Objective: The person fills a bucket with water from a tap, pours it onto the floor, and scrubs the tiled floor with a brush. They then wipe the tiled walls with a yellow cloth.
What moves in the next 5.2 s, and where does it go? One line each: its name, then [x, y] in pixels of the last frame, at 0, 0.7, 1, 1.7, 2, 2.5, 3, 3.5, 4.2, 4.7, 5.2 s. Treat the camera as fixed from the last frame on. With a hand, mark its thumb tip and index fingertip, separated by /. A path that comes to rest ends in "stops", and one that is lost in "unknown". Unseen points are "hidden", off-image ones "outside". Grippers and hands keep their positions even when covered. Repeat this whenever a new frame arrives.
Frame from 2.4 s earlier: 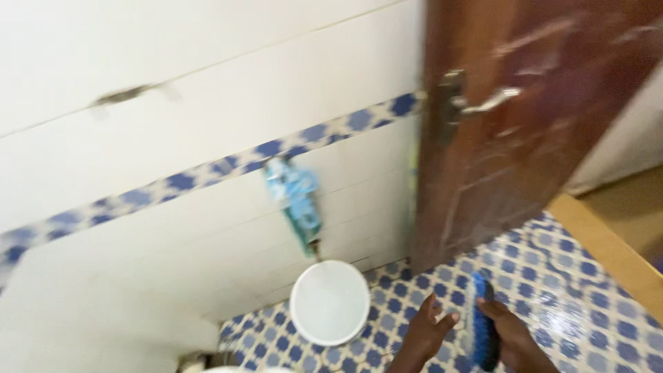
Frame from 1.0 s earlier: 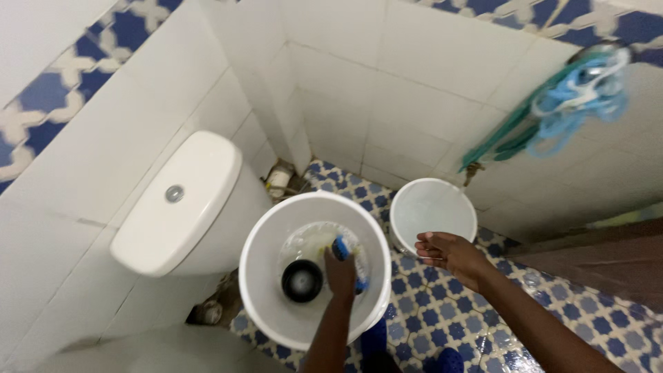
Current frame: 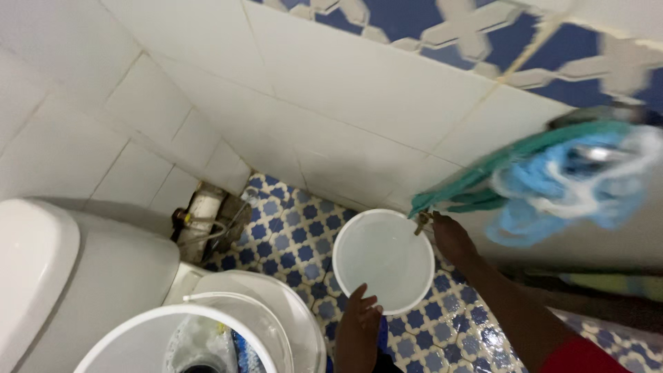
left hand: [376, 306]/[364, 286] [357, 285]/[343, 271] [362, 282]/[347, 268] [369, 234]/[353, 219] [357, 233]/[339, 220] [347, 225]/[328, 214] [345, 248]/[327, 234] [341, 262]/[323, 249] [352, 258]/[333, 245] [372, 279]/[356, 270] [385, 290]/[369, 275]
right hand: [436, 227]/[436, 221] [424, 213]/[428, 218] [418, 214]/[421, 218] [422, 216]/[423, 220] [424, 211]/[425, 219] [418, 214]/[420, 212] [433, 222]/[431, 212] [423, 210]/[427, 216] [423, 208]/[428, 219] [415, 307]/[411, 290] [403, 298]/[410, 298]

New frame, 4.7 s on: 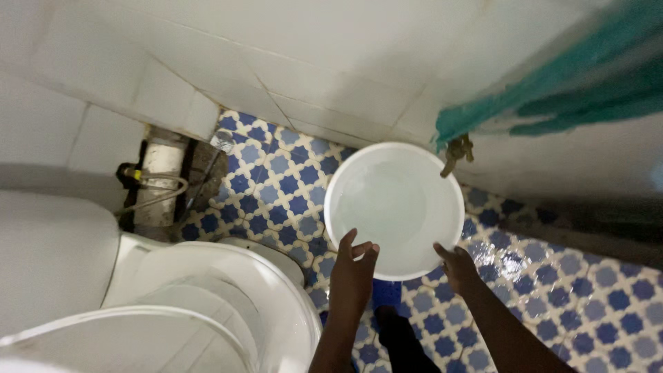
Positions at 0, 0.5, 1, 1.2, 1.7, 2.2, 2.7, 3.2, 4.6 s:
small white bucket with metal handle: [394, 211] [383, 211] [467, 313] outside outside outside outside outside outside
left hand: [375, 246]/[351, 231] [394, 261]/[371, 238] [449, 326]/[423, 287] [505, 363]/[476, 317] outside outside outside outside outside
right hand: [434, 262]/[429, 241] [419, 253]/[427, 251] [498, 369]/[501, 368] outside outside outside outside outside outside

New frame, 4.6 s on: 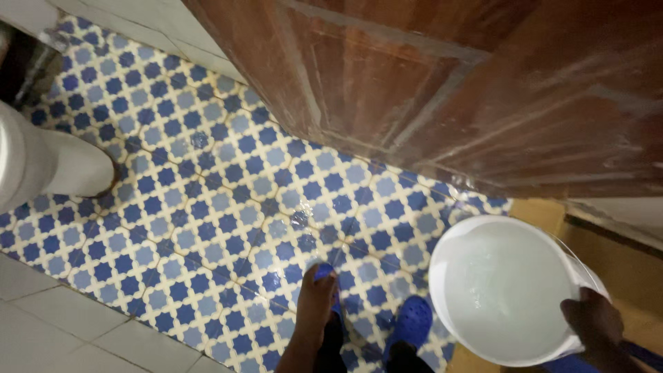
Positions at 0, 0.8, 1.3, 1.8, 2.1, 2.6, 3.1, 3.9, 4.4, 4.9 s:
small white bucket with metal handle: [510, 291] [455, 262] [512, 275] [482, 255] [424, 233] [271, 228] [225, 231] [287, 273] [362, 348] [364, 345]
left hand: [335, 272]/[326, 265] [298, 277]/[285, 271] [321, 267]/[310, 260] [316, 276]/[306, 268] [309, 257]/[299, 253] [211, 268]/[196, 274] [216, 315]/[208, 330] [342, 349]/[352, 356] outside outside
right hand: [566, 307]/[575, 306] [519, 285]/[521, 276] [549, 302]/[556, 307] [509, 248]/[514, 261] [478, 246]/[483, 249] [327, 210]/[337, 201] [232, 190]/[248, 183] [270, 230]/[295, 217] [349, 290]/[356, 272] [424, 345]/[381, 331]

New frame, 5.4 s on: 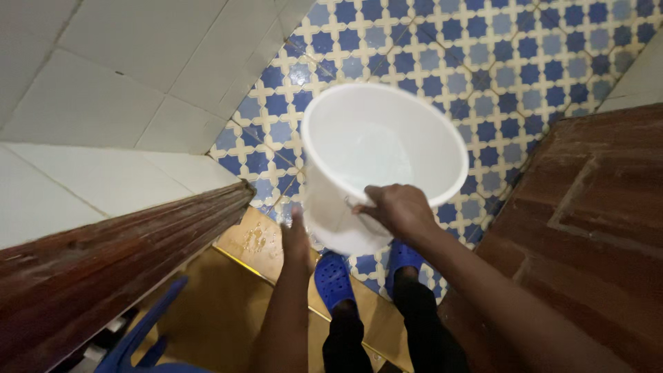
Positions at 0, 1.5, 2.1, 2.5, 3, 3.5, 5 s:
small white bucket with metal handle: [379, 161] [354, 174] [389, 199] [409, 195] [544, 136] [469, 137] [555, 51]
left hand: [295, 207]/[283, 222] [349, 224]/[339, 209] [376, 224]/[375, 209] [397, 224]/[402, 212] [450, 210]/[451, 207] [395, 213]/[393, 200] [420, 134]/[429, 128]
right hand: [358, 209]/[371, 206] [355, 222]/[359, 207] [412, 221]/[391, 215] [426, 238]/[408, 227] [485, 226]/[470, 217] [431, 214]/[408, 208] [454, 170]/[441, 154]

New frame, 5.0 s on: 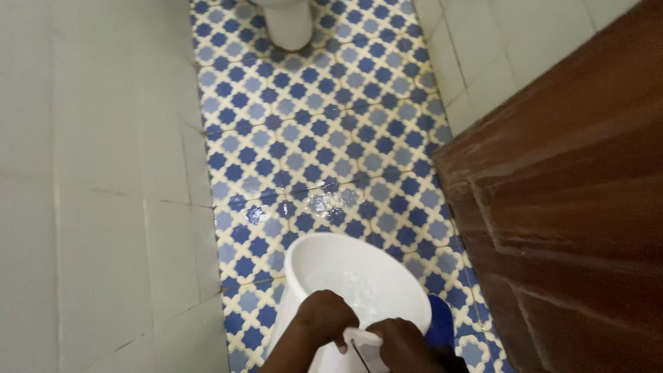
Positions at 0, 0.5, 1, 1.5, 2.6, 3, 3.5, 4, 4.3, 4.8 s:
small white bucket with metal handle: [350, 295] [407, 297] [410, 207] [345, 158] [417, 3] outside stops
brown wooden door: [565, 202] [565, 202] [565, 202] [565, 202] [565, 202] [565, 202] [565, 202] [565, 202] outside outside
left hand: [341, 354]/[344, 334] [391, 314]/[391, 296] [385, 273]/[379, 271] [332, 229]/[325, 215] [328, 36]/[322, 30] outside outside outside outside outside
right hand: [386, 345]/[370, 337] [439, 308]/[417, 302] [429, 270]/[412, 266] [363, 219]/[354, 212] [418, 66]/[418, 68] [443, 91]/[440, 85] [532, 52]/[530, 75] outside/[645, 0] outside/[652, 15] [533, 47]/[548, 76]

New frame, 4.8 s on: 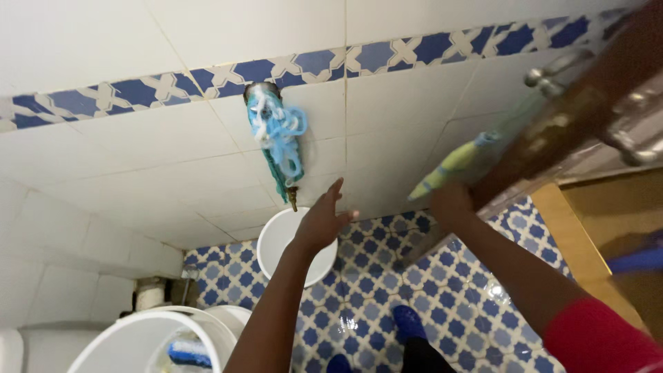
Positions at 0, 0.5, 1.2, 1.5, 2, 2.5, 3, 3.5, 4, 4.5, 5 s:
blue scrub brush: [191, 352] [191, 352] [191, 352] [191, 352] [191, 352] [197, 354] [204, 347] [166, 345] [277, 285] [509, 277] [571, 264]
brown wooden door: [559, 140] [647, 224] outside [556, 244] stops
left hand: [356, 214]/[338, 178] [370, 252]/[360, 213] [424, 257]/[403, 223] [371, 274]/[356, 252] [209, 324]/[195, 306] [140, 361]/[132, 348] [161, 372]/[154, 361] [155, 333]/[166, 331] [263, 254]/[271, 244] [485, 252]/[471, 264] [479, 243]/[473, 245]
right hand: [424, 210]/[431, 202] [521, 296]/[533, 298] [537, 270]/[541, 268] [445, 246]/[446, 240] [222, 304]/[229, 299] [207, 354]/[211, 333] [215, 370]/[221, 336] outside/[185, 339] [287, 266]/[275, 277] [514, 267]/[512, 263] [577, 254]/[581, 257]

